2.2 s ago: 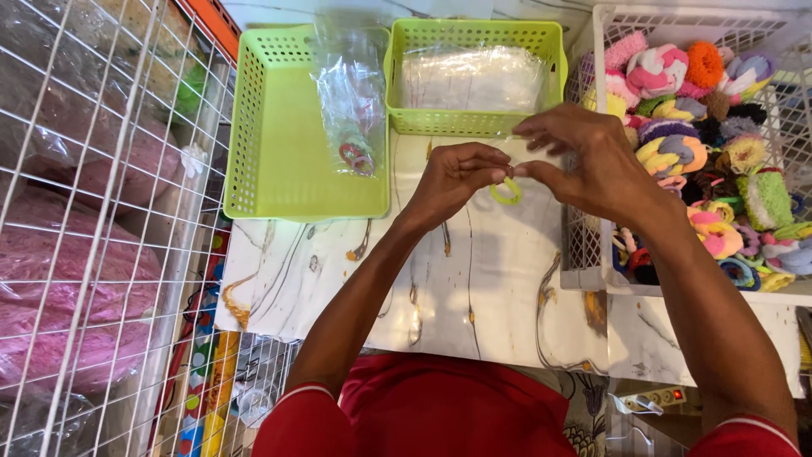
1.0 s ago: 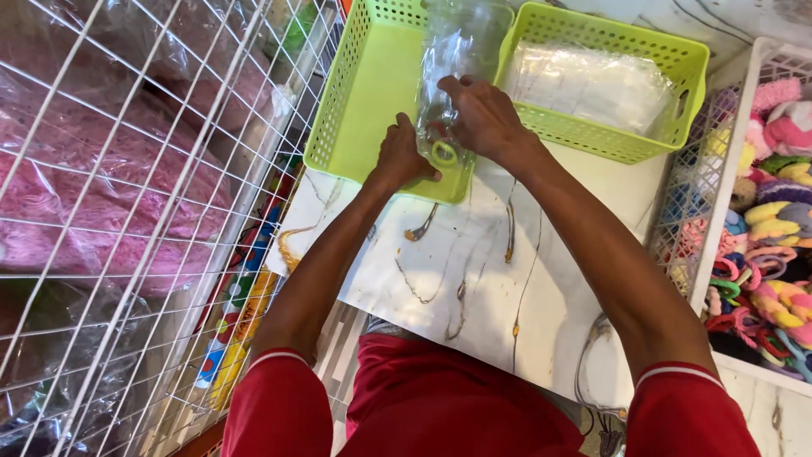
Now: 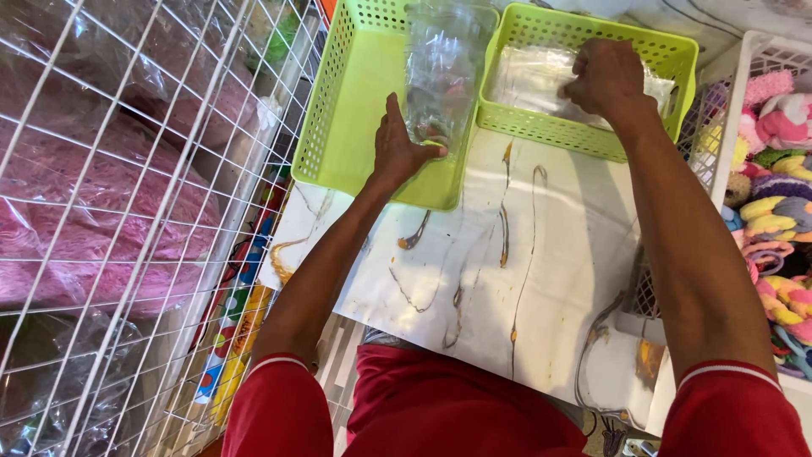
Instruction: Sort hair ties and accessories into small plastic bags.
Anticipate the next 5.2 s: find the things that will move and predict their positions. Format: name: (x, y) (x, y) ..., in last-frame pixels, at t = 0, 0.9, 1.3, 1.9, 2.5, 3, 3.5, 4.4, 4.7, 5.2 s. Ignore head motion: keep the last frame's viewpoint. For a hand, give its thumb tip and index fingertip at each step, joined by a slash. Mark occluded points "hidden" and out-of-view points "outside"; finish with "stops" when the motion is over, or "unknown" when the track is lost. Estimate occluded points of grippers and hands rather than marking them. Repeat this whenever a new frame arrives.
small clear plastic bag: (565, 86) (616, 66) (662, 35) (635, 182) (631, 191) (630, 198) (623, 208) (626, 241) (644, 243) (645, 217)
left hand: (444, 154)/(388, 93) (454, 120)/(361, 76) (550, 123)/(472, 38) (619, 160)/(615, 147) (624, 185)/(612, 168) (621, 186)/(617, 163) (619, 210)/(631, 191) (608, 289)/(634, 241) (633, 286)/(659, 244) (656, 271)/(657, 237)
right hand: (560, 96)/(581, 80) (657, 46)/(650, 28) (703, 25)/(690, 26) (667, 155)/(689, 115) (667, 181)/(681, 169) (651, 197)/(653, 181) (640, 218)/(630, 207) (659, 256)/(631, 252) (652, 236)/(625, 245) (797, 262)/(776, 224)

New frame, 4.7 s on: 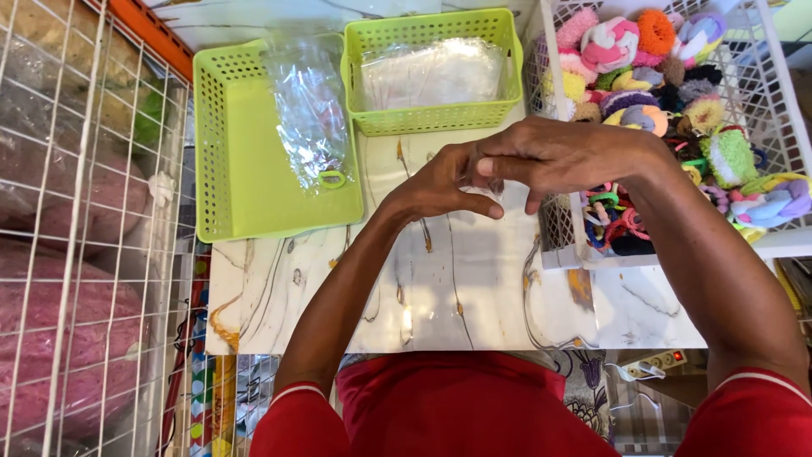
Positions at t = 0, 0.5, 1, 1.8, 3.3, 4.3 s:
small clear plastic bag: (485, 178) (487, 156) (515, 156) (585, 151) (423, 140) (307, 143)
pink hair tie: hidden hidden hidden (755, 117) (433, 152) (320, 183)
left hand: (498, 216)/(507, 174) (513, 197)/(503, 169) (537, 194)/(531, 166) (606, 190)/(598, 160) (448, 160)/(448, 130) (338, 190)/(292, 171)
right hand: (467, 168)/(470, 186) (563, 145)/(542, 122) (613, 195)/(614, 176) (782, 116)/(782, 102) (454, 114)/(433, 89) (318, 141)/(303, 127)

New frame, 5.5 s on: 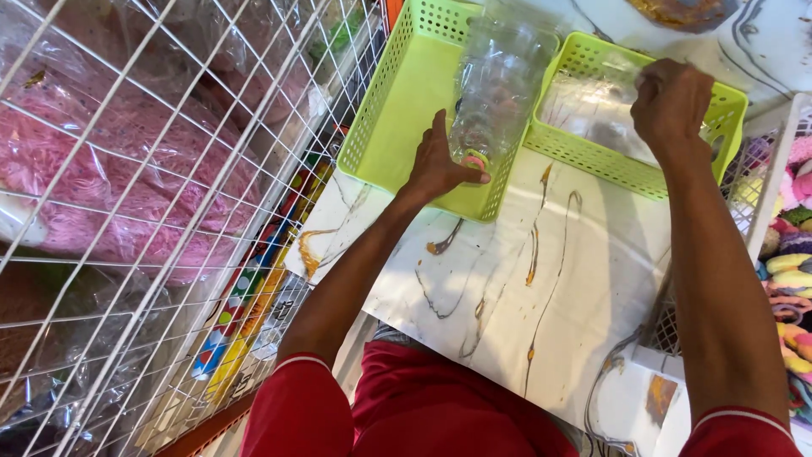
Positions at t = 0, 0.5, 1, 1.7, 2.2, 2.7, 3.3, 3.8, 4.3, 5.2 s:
small clear plastic bag: (619, 86) (717, 64) (634, 186) (640, 238) (671, 253) (689, 257) (672, 286) (708, 323) outside outside
left hand: (486, 181)/(438, 109) (481, 132)/(403, 87) (602, 177)/(608, 131) (606, 211)/(615, 194) (608, 229)/(625, 207) (604, 243)/(621, 230) (585, 295)/(650, 234) (623, 340)/(695, 272) (729, 337)/(763, 299) (789, 359)/outside
right hand: (660, 90)/(644, 84) (737, 34)/(728, 40) (627, 188)/(629, 169) (642, 236)/(646, 229) (635, 251)/(643, 231) (639, 253)/(647, 236) (615, 291)/(609, 282) (636, 308)/(629, 301) outside outside

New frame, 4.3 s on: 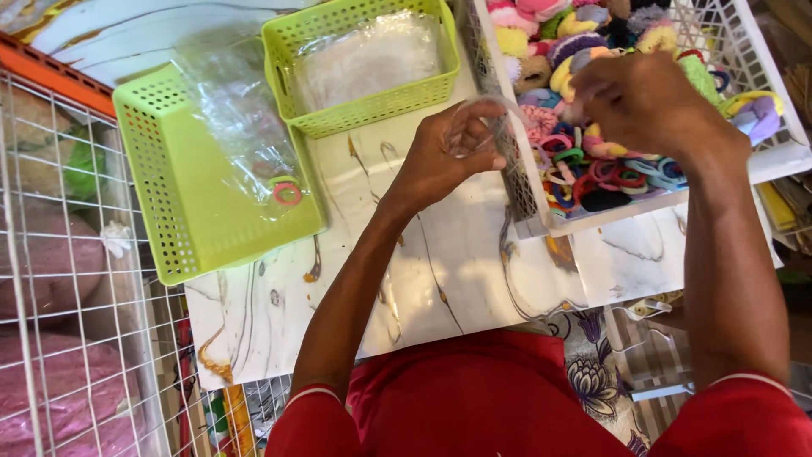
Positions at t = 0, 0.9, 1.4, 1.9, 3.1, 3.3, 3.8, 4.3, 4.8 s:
small clear plastic bag: (473, 129) (531, 100) (454, 137) (392, 148) (273, 158) (269, 136) stops
pink hair tie: hidden (642, 76) (468, 111) (405, 153) (304, 192) (297, 177) stops
small clear plastic bag: hidden hidden hidden hidden hidden hidden (356, 57) (333, 33) (302, 82)
left hand: (504, 163)/(503, 115) (553, 144)/(557, 92) (492, 167)/(487, 114) (432, 177)/(419, 125) (300, 206)/(244, 179) (288, 174)/(219, 154) (300, 194)/(215, 155) (284, 184)/(208, 163) (277, 163)/(219, 144)
right hand: (579, 99)/(574, 85) (677, 71)/(668, 64) (482, 105)/(471, 90) (406, 165)/(384, 138) (263, 163)/(241, 128) (308, 81)/(301, 50) (374, 71)/(362, 40) (360, 35)/(356, 16) (352, 83)/(338, 43)

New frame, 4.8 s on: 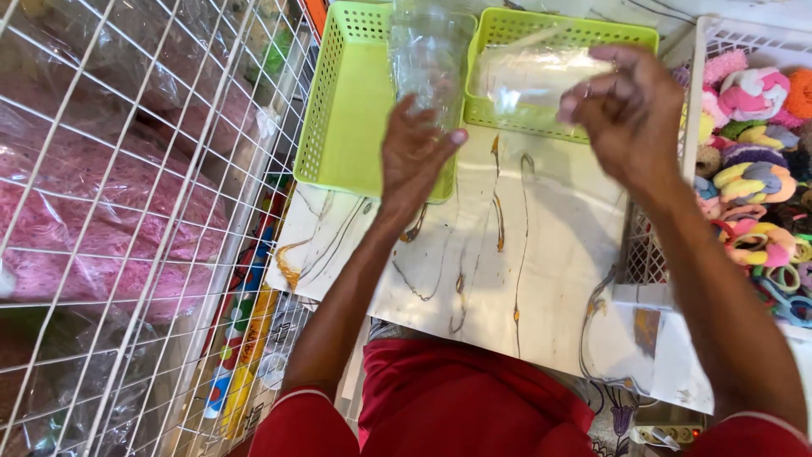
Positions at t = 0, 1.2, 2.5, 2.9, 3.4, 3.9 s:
small clear plastic bag: (533, 79) (592, 173) (588, 214) (625, 207) (666, 233) (681, 230)
left hand: (464, 135)/(412, 94) (553, 207)/(566, 168) (563, 229)/(598, 203) (582, 268)/(634, 185) (654, 300)/(702, 227) (683, 288)/(718, 221)
right hand: (576, 101)/(593, 63) (593, 186)/(597, 176) (600, 224)/(584, 207) (604, 239)/(600, 240) (650, 269)/(644, 281) (785, 237)/(775, 218)

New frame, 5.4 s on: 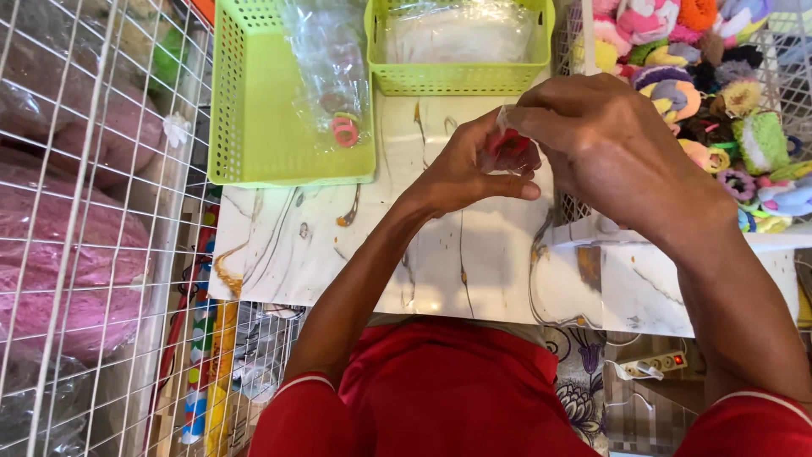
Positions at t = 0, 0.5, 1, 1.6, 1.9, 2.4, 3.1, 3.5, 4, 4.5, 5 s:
small clear plastic bag: (507, 142) (465, 129) (441, 118) (308, 107) (305, 103) (304, 109) (317, 78) stops
red hair tie: (510, 143) (480, 158) (442, 149) (319, 138) (318, 136) (322, 155) (328, 120) stops
small clear plastic bag: hidden hidden hidden hidden hidden hidden hidden hidden (436, 15) outside (425, 83)
left hand: (534, 194)/(539, 133) (490, 123)/(507, 85) (434, 144)/(438, 124) (314, 129)/(317, 118) (302, 128)/(310, 115) (328, 155)/(264, 94) (333, 133)/(268, 70) (331, 140)/(265, 76) (333, 141)/(265, 83) (335, 125)/(252, 95) (410, 123)/(358, 62)
right hand: (542, 127)/(514, 120) (503, 158)/(510, 119) (492, 149)/(489, 144) (315, 114)/(296, 70) (320, 122)/(306, 78) (309, 130)/(290, 62) (408, 21)/(412, 1) (432, 55)/(435, 16) outside outside (457, 53)/(447, 61)

